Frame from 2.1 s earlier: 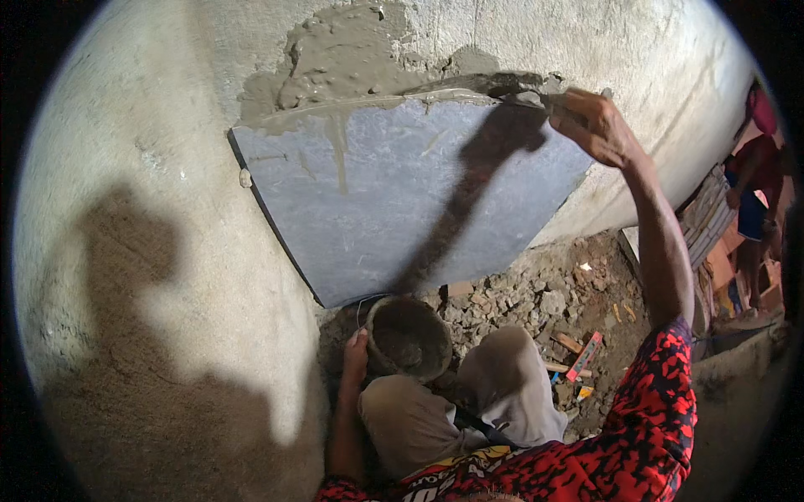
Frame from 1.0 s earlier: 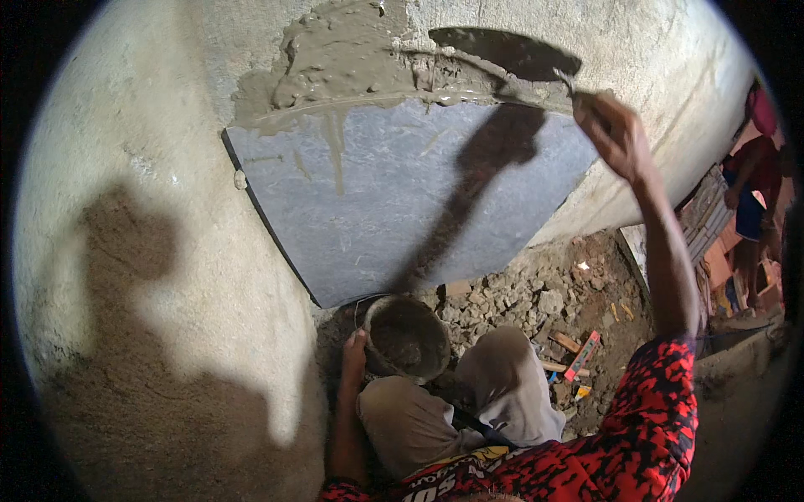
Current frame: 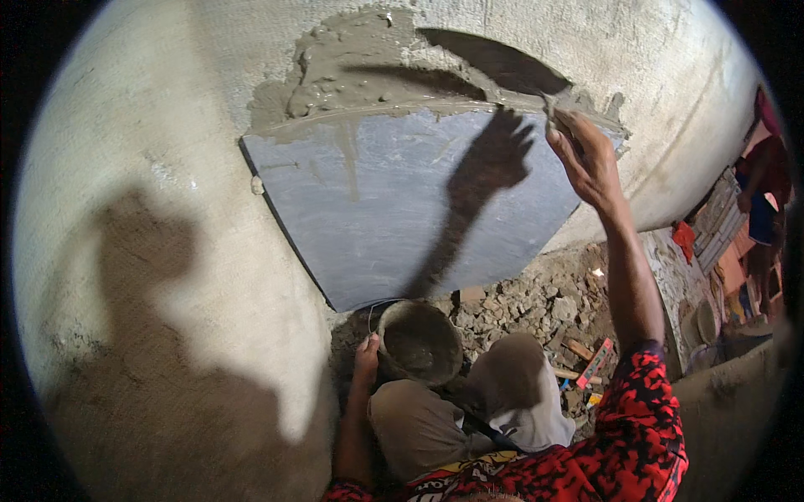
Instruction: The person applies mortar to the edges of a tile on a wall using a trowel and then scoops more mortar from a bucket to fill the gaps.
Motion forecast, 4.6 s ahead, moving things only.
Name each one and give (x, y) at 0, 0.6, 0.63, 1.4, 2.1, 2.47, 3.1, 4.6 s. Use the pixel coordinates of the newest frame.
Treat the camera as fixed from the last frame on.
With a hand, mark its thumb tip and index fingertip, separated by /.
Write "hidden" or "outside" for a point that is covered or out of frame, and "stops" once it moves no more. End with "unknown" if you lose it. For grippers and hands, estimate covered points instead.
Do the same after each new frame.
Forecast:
mortar trowel with wooden handle: (518, 72) (415, 41) (408, 46) (379, 44) (428, 51) (455, 25) (381, 86) (470, 74)
mortar bucket with wire handle: (420, 344) (419, 341) (419, 341) (420, 343) (437, 338) (421, 343) stops
left hand: (372, 334)/(378, 333) (373, 334)/(383, 340) (375, 335)/(383, 341) (375, 335)/(381, 337) (391, 326)/(398, 342) (379, 335)/(386, 339) stops
right hand: (553, 131)/(557, 115) (501, 43)/(513, 49) (488, 51)/(501, 52) (454, 29)/(477, 40) (497, 44)/(514, 47) (531, 30)/(534, 26) (447, 125)/(459, 115) (535, 76)/(537, 70)

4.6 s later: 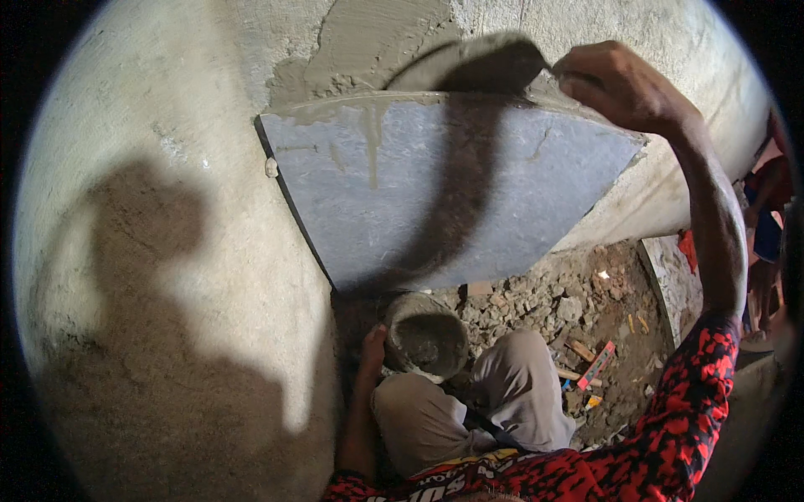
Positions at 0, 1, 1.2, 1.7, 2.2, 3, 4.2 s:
mortar trowel with wooden handle: (500, 65) (558, 84) (549, 75) (546, 54) (571, 58) (590, 74) (619, 88)
right hand: (567, 74)/(568, 67) (612, 103)/(606, 93) (602, 96)/(598, 84) (608, 49)/(616, 50) (623, 65)/(623, 57) (647, 93)/(643, 90) (665, 106)/(657, 97)

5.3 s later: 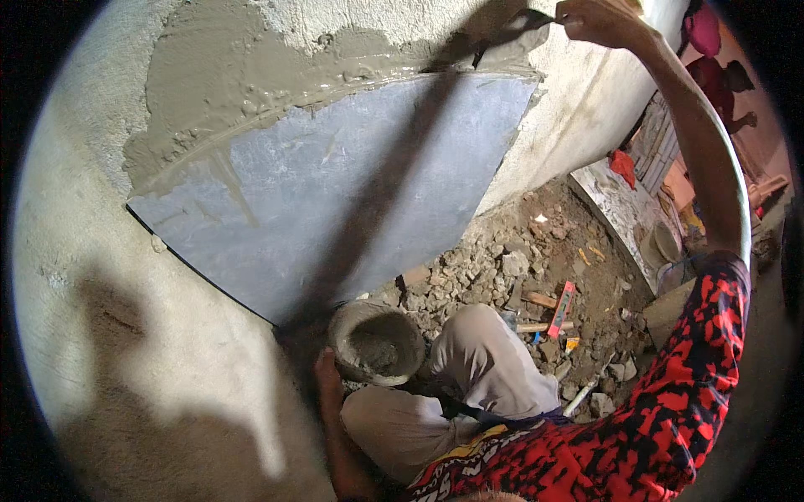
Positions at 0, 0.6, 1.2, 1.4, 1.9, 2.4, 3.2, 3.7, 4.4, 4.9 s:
mortar trowel with wooden handle: (525, 28) (423, 116) (381, 56) (301, 76) (264, 80) (234, 93) (284, 43) (248, 43) (302, 59) (389, 48)
left hand: (326, 352)/(337, 359) (329, 349)/(335, 347) (329, 350)/(336, 346) (331, 349)/(339, 345) (338, 345)/(345, 345) (336, 347)/(340, 346) (336, 346)/(345, 346) (332, 347)/(340, 346) (333, 346)/(342, 356) (333, 346)/(341, 354)
right hand: (580, 36)/(576, 29) (470, 152)/(476, 136) (432, 108)/(437, 91) (391, 94)/(395, 79) (329, 61)/(356, 59) (297, 64)/(329, 58) (360, 21)/(370, 19) (338, 27)/(354, 29) (376, 24)/(388, 24) (459, 46)/(460, 41)

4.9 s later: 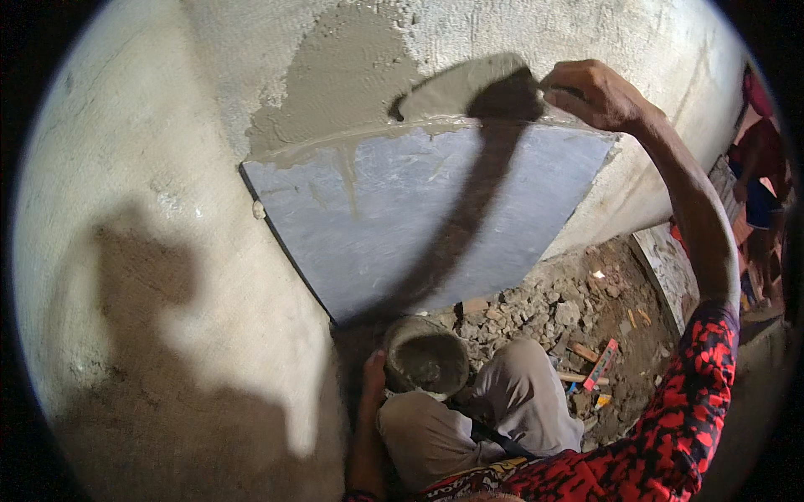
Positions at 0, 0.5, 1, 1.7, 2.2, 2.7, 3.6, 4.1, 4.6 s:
mortar trowel with wooden handle: (487, 87) (502, 77) (537, 92) (551, 100) (574, 89) (527, 79) (314, 103) (384, 143) (332, 195)
right hand: (546, 95)/(547, 90) (560, 98)/(559, 93) (584, 106)/(581, 101) (598, 117)/(599, 112) (611, 118)/(611, 114) (575, 112)/(574, 109) (388, 92)/(411, 92) (437, 179)/(451, 158) (374, 232)/(396, 215)

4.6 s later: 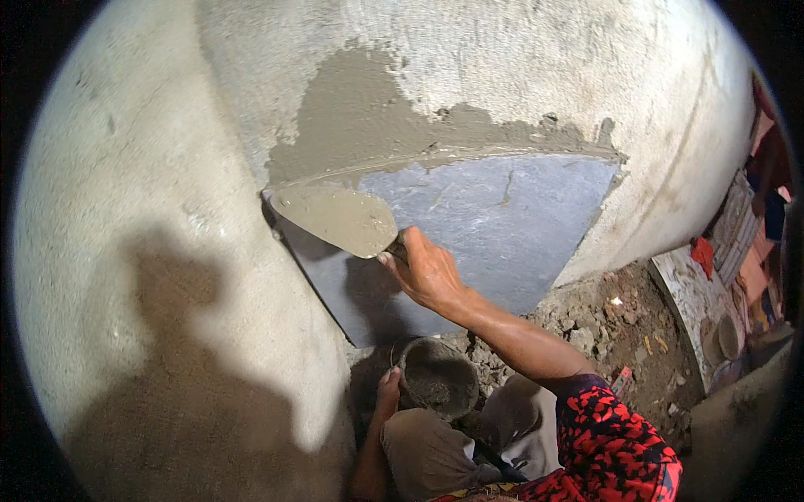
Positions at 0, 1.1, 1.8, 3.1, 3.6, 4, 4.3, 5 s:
mortar trowel with wooden handle: (352, 222) (507, 357) (548, 303) (457, 380) (440, 377) (441, 393) (451, 413) (454, 396)
mortar bucket with wire handle: (437, 379) (420, 383) (426, 382) (445, 387) (436, 394) (441, 401) (443, 396) (450, 394)
left hand: (396, 367)/(405, 372) (382, 369)/(388, 366) (384, 365)/(386, 367) (406, 375)/(401, 379) (406, 361)/(412, 364) (409, 372)/(412, 372) (408, 370)/(414, 368) (424, 364)/(426, 367)
right hand: (388, 256)/(409, 242) (529, 377)/(531, 367) (546, 316)/(532, 320) (502, 384)/(495, 372) (474, 386)/(470, 377) (453, 410)/(450, 412) (481, 421)/(474, 411) (485, 413)/(478, 406)

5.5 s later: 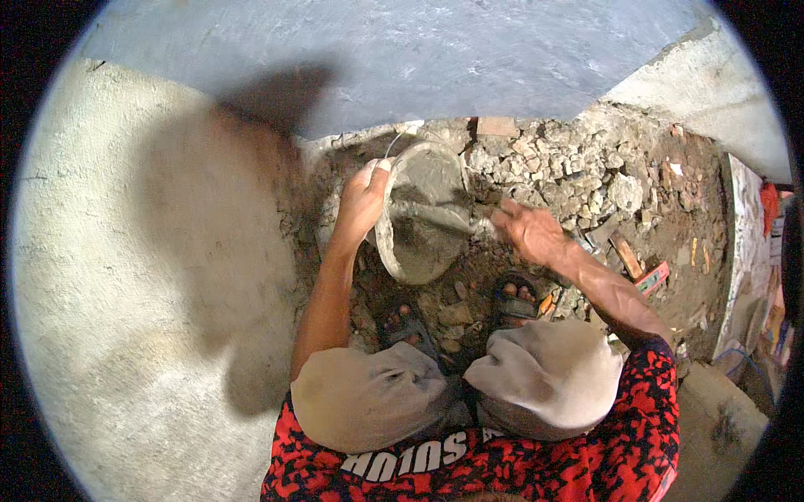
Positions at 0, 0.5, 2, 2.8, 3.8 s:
mortar bucket with wire handle: (423, 213) (425, 212) (406, 197) (408, 196) (399, 200)
left hand: (384, 163)/(391, 164) (388, 162)/(391, 162) (368, 154)/(376, 153) (350, 160)/(362, 158) (346, 163)/(358, 164)
right hand: (510, 230)/(489, 214) (492, 243)/(471, 226) unknown

